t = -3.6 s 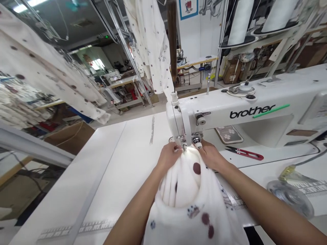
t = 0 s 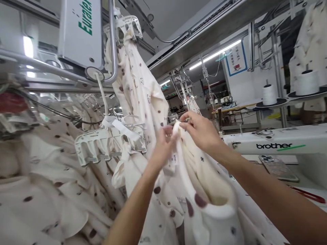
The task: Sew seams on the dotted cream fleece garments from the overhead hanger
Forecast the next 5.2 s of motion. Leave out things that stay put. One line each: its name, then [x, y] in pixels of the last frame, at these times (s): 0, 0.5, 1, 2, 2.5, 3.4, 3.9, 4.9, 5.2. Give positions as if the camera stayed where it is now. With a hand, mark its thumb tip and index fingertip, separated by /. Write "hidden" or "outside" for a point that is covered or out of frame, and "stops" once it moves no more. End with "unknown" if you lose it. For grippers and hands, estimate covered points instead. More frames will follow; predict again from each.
dotted cream fleece garment: [204, 194] [199, 169] [221, 209] [220, 202] [219, 167] [233, 197] [235, 201] [236, 204] [238, 206]
left hand: [174, 133]/[171, 126] [178, 122]/[184, 106] [215, 183]/[220, 184] [211, 181]/[216, 181] [215, 146]/[216, 138] [225, 167]/[227, 171] [227, 167]/[228, 170] [225, 166]/[225, 167] [225, 165]/[224, 166]
right hand: [183, 123]/[182, 123] [204, 121]/[211, 127] [221, 184]/[230, 198] [218, 178]/[222, 188] [219, 143]/[218, 150] [232, 169]/[233, 174] [238, 170]/[239, 172] stops

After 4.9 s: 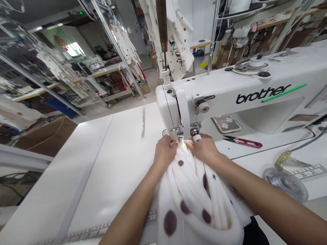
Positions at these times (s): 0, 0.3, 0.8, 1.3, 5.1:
right hand: [191, 142]/[190, 145] [189, 140]/[190, 143] [189, 140]/[190, 142] [192, 135]/[192, 142] unknown

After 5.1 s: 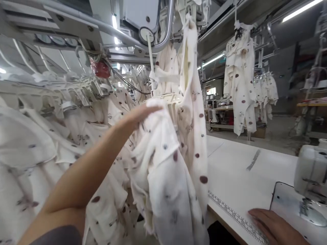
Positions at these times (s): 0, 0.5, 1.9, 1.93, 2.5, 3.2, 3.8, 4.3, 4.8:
dotted cream fleece garment: [163, 174] [232, 185] outside outside outside [292, 234] [284, 243] [288, 240] [293, 226]
left hand: [164, 111]/[161, 113] [315, 79]/[263, 94] [270, 215]/[279, 225] [270, 215]/[278, 226] [271, 227]/[284, 240] [305, 191]/[311, 191] [296, 195]/[296, 198] [293, 191]/[295, 196] [289, 188]/[288, 188]

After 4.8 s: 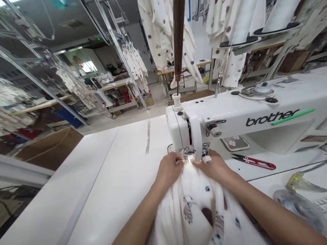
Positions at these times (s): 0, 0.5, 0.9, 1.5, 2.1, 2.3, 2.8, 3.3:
dotted cream fleece garment: [199, 208] [200, 221] [201, 227] [202, 233] [202, 229] [202, 231] [205, 233] [204, 231]
left hand: [181, 162]/[181, 164] [182, 162]/[184, 161] [181, 159]/[182, 161] [181, 157]/[181, 158] [180, 158]/[181, 157] [180, 159]/[181, 157] [180, 159]/[182, 158] [181, 160]/[183, 160]
right hand: [196, 159]/[198, 164] [196, 158]/[198, 162] [197, 157]/[199, 162] [198, 156]/[198, 161] [195, 155]/[197, 156] [195, 155]/[196, 156] [199, 151]/[198, 152] [199, 151]/[197, 149]

